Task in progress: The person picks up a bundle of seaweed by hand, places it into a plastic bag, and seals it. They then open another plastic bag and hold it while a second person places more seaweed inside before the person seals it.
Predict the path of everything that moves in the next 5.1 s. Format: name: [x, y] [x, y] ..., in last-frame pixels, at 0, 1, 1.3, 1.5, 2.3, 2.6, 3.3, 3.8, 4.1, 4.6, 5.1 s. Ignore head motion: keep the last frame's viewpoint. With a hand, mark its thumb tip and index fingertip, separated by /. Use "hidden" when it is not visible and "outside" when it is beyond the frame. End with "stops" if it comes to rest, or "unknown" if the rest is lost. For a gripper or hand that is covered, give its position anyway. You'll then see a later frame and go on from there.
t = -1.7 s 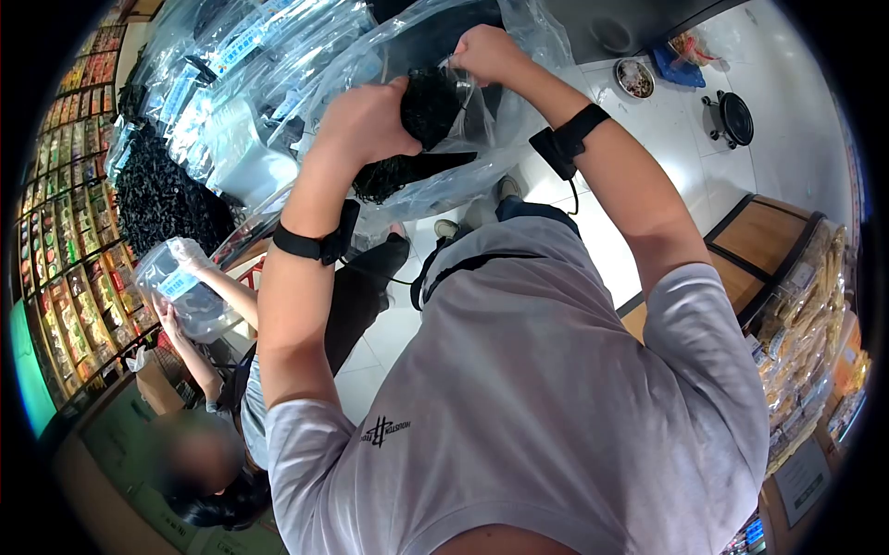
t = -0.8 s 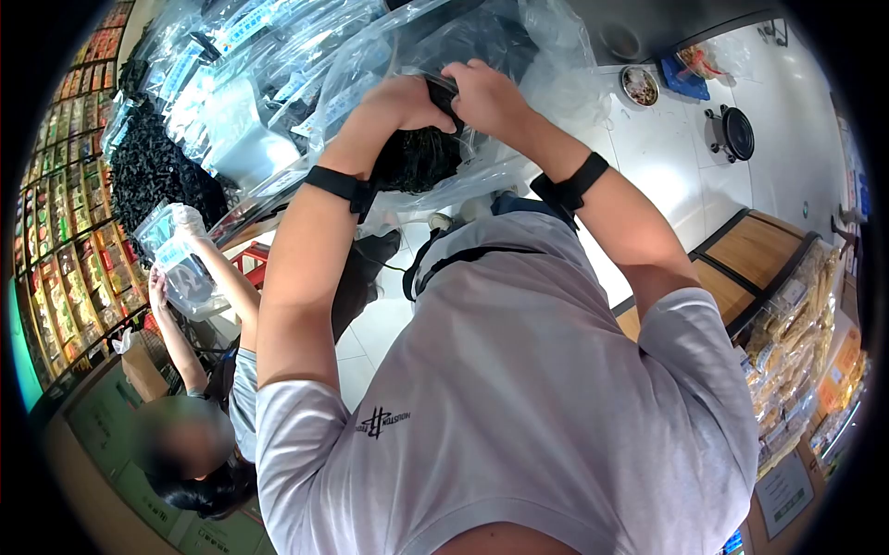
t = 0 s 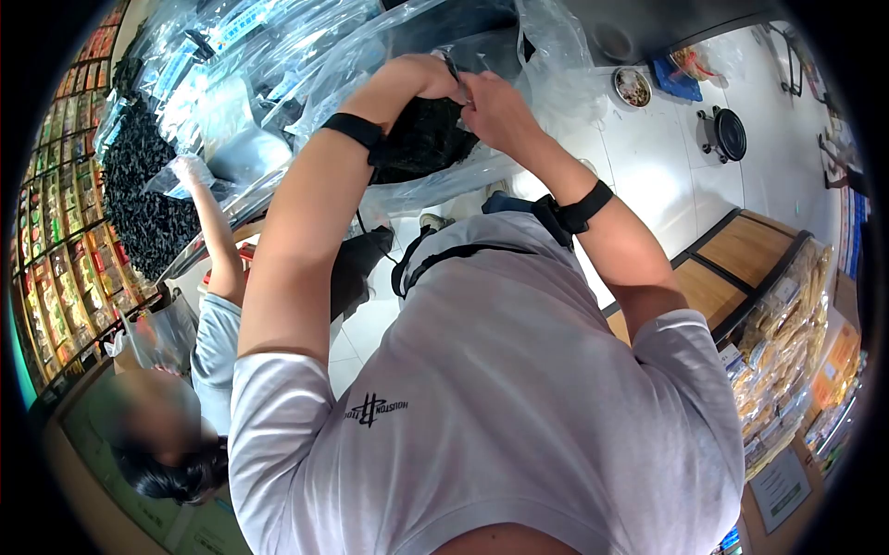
round bundle of dark dried seaweed: [428, 114] [420, 125] [440, 123] [442, 126] [426, 121] [420, 125] [417, 128] [412, 122] [410, 126] [416, 139] [418, 133]
clear plastic zip bag: [472, 62] [455, 66] [457, 71] [457, 72] [465, 75] [463, 76] [440, 75] [435, 69] [430, 70] [431, 72] [442, 74]
left hand: [472, 102]/[436, 62] [430, 120]/[426, 85] [460, 166]/[434, 87] [459, 167]/[441, 100] [449, 141]/[432, 88] [436, 143]/[434, 89] [427, 127]/[397, 81] [429, 109]/[396, 57] [435, 121]/[393, 80] [436, 130]/[403, 99] [429, 120]/[412, 97]
right hand: [467, 104]/[461, 76] [469, 107]/[473, 74] [458, 106]/[464, 76] [450, 105]/[455, 75] [450, 112]/[448, 83] [450, 108]/[445, 80] [446, 115]/[438, 86] [437, 109]/[427, 78] [435, 109]/[433, 75] [421, 95]/[426, 80] [419, 124]/[417, 115]

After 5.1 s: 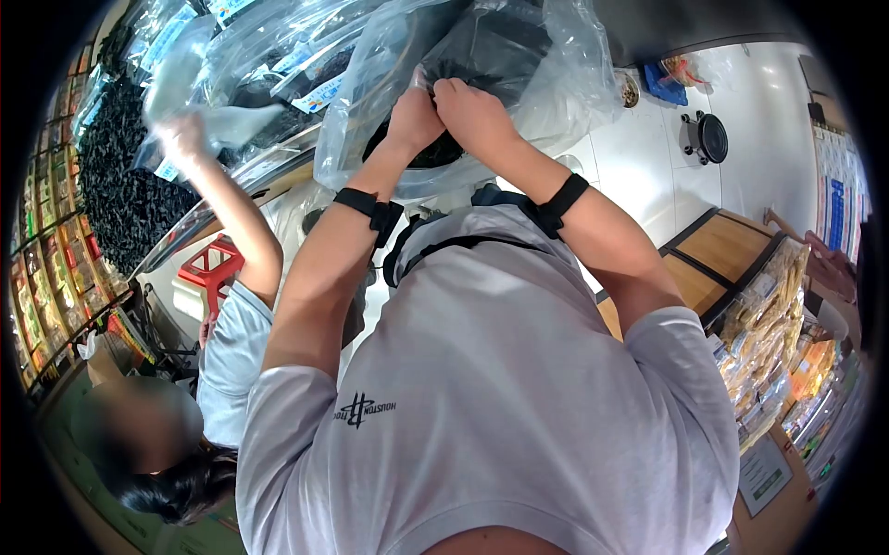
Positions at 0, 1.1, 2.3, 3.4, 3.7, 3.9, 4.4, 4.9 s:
round bundle of dark dried seaweed: [436, 114] [434, 101] [434, 104] [454, 103] [458, 106] [453, 106] [453, 89] [462, 88]
clear plastic zip bag: [472, 55] [452, 52] [452, 47] [476, 42] [481, 44] [473, 39] [477, 41] [486, 47]
left hand: [451, 102]/[432, 76] [429, 50]/[425, 56] [408, 59]/[424, 65] [443, 61]/[447, 75] [453, 72]/[447, 79] [462, 79]/[431, 72] [476, 72]/[411, 66] [492, 124]/[431, 56]
right hand: [447, 103]/[446, 93] [473, 107]/[481, 97] [479, 106]/[483, 92] [493, 94]/[492, 87] [508, 74]/[511, 55] [481, 82]/[504, 42] [486, 72]/[487, 64] [498, 70]/[487, 68]

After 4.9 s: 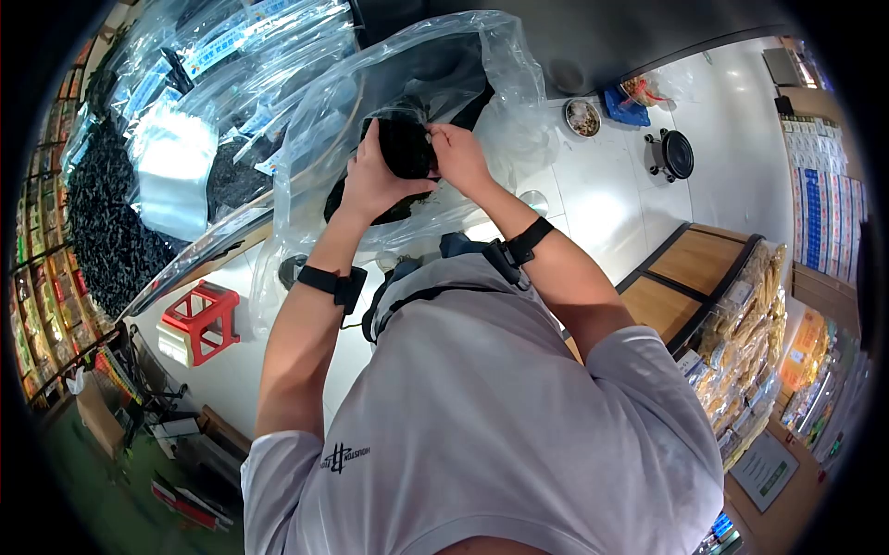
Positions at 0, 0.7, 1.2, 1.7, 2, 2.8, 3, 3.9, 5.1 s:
round bundle of dark dried seaweed: [401, 150] [391, 156] [397, 160] [390, 176] [393, 161] [416, 161] [421, 162] [414, 169] [401, 122]
clear plastic zip bag: [424, 105] [413, 112] [415, 115] [404, 138] [401, 137] [425, 139] [425, 139] [414, 145] [400, 119]
left hand: [431, 183]/[373, 120] [408, 171]/[388, 118] [421, 169]/[375, 113] [414, 164]/[403, 127] [375, 163]/[373, 130] [400, 187]/[416, 140] [402, 185]/[404, 144] [406, 182]/[419, 139] [339, 103]/[319, 90]
right hand: [436, 127]/[428, 126] [418, 145]/[423, 140] [422, 156]/[431, 152] [413, 163]/[423, 159] [423, 150]/[436, 146] [454, 142]/[465, 144] [459, 148]/[472, 142] [435, 139]/[448, 134] [451, 90]/[466, 90]

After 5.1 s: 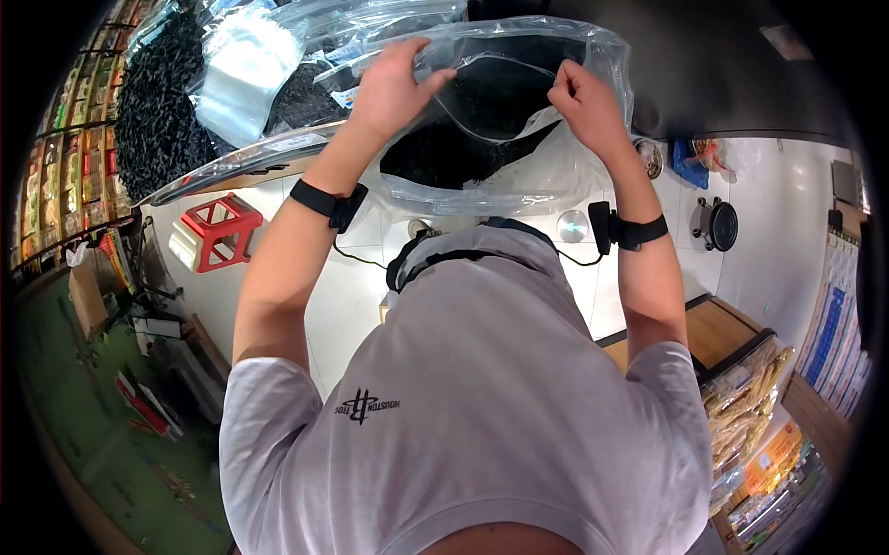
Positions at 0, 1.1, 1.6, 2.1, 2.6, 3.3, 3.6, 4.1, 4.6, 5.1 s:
round bundle of dark dried seaweed: [497, 97] [471, 131] [447, 129] [454, 118] [458, 77] [483, 67] [481, 72] [460, 53] [441, 20] outside
clear plastic zip bag: [497, 94] [471, 131] [440, 127] [454, 115] [466, 65] [486, 55] [477, 43] [449, 12] outside outside
left hand: [446, 58]/[430, 39] [509, 80]/[491, 85] [433, 56]/[420, 61] [396, 75]/[406, 42] [428, 77]/[434, 48] [458, 80]/[446, 34] [465, 97]/[439, 47] [442, 94]/[413, 55] [414, 69]/[380, 26] [371, 33]/[362, 6]
right hand: [554, 86]/[567, 90] [459, 150]/[450, 117] [494, 132]/[488, 78] [503, 53]/[512, 50] [555, 21]/outside [557, 32]/[556, 14] [588, 60]/[573, 42] [562, 98]/[553, 95] [537, 91]/[524, 98] [544, 110]/[544, 113]

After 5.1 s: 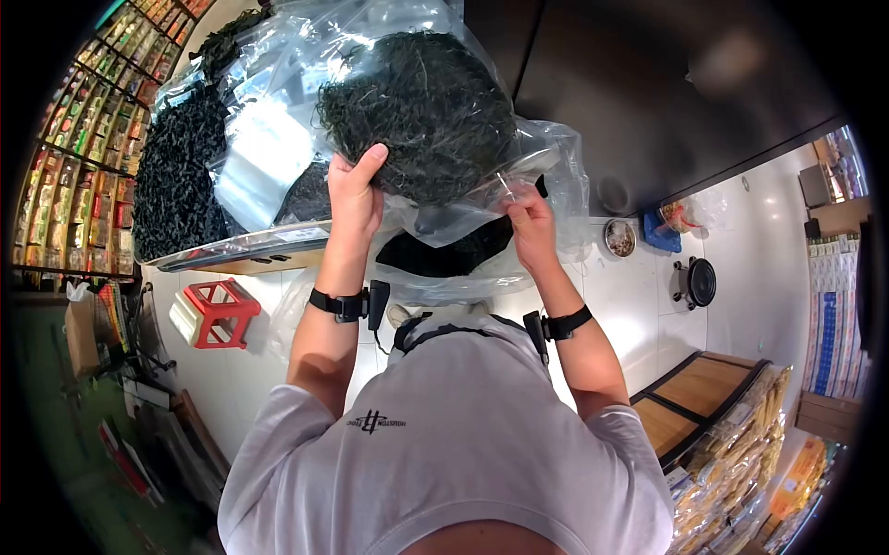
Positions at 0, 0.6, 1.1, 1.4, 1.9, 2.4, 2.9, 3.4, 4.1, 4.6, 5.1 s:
round bundle of dark dried seaweed: [417, 117] [429, 109] [409, 93] [405, 82] [401, 74] [422, 83] [416, 96] [412, 104] [428, 120] [445, 106] [405, 94]
clear plastic zip bag: [406, 105] [421, 106] [410, 91] [411, 84] [418, 83] [427, 86] [407, 92] [395, 98] [408, 106] [426, 98] [404, 97]
left hand: [381, 143]/[374, 120] [368, 148]/[384, 119] [347, 137]/[368, 110] [345, 127]/[361, 101] [338, 118]/[359, 92] [349, 130]/[361, 99] [358, 152]/[367, 125] [366, 160]/[358, 123] [382, 158]/[384, 127] [399, 142]/[394, 109] [349, 144]/[361, 117]
right hand: [508, 201]/[509, 204] [481, 206]/[473, 196] [496, 210]/[487, 204] [505, 194]/[503, 194] [490, 209]/[487, 203] [535, 183]/[537, 175] [534, 179]/[529, 173] [517, 186]/[515, 181] [504, 209]/[506, 200] [523, 181]/[522, 177] [546, 162]/[548, 161]

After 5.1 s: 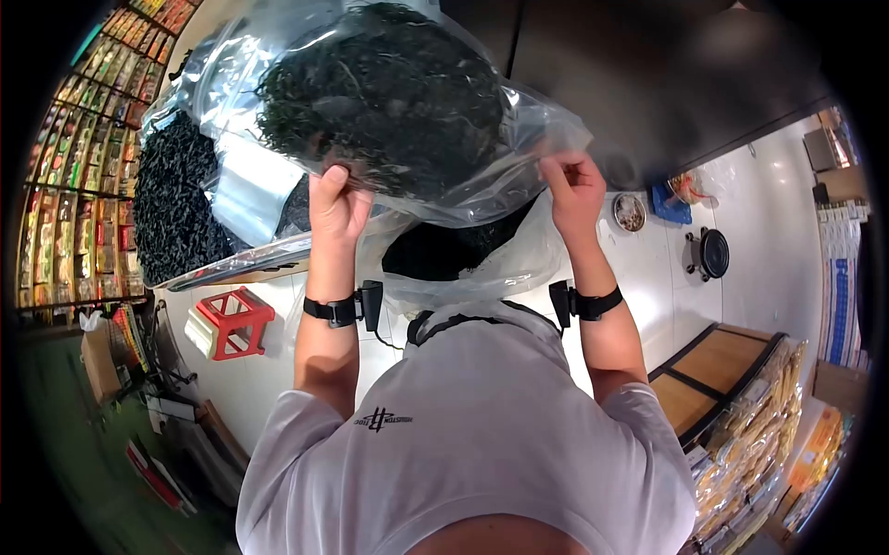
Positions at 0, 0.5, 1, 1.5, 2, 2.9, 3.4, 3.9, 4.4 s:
round bundle of dark dried seaweed: [383, 103] [397, 102] [416, 103] [421, 104] [426, 110] [409, 89] [407, 82] [419, 117] [412, 122]
clear plastic zip bag: [382, 105] [395, 101] [419, 107] [420, 98] [420, 105] [411, 101] [400, 85] [402, 89] [399, 100]
left hand: [330, 166]/[340, 132] [348, 168]/[348, 127] [318, 157]/[332, 123] [317, 155]/[329, 135] [315, 165]/[325, 138] [315, 128]/[327, 103] [305, 114]/[312, 81] [244, 121]/[294, 76] [216, 115]/[268, 72]
right hand: [546, 159]/[547, 157] [530, 163]/[527, 154] [545, 169]/[542, 159] [592, 159]/[579, 157] [613, 169]/[596, 171] [508, 204]/[510, 189] [515, 194]/[510, 187] [569, 162]/[568, 166] [557, 175]/[554, 173]

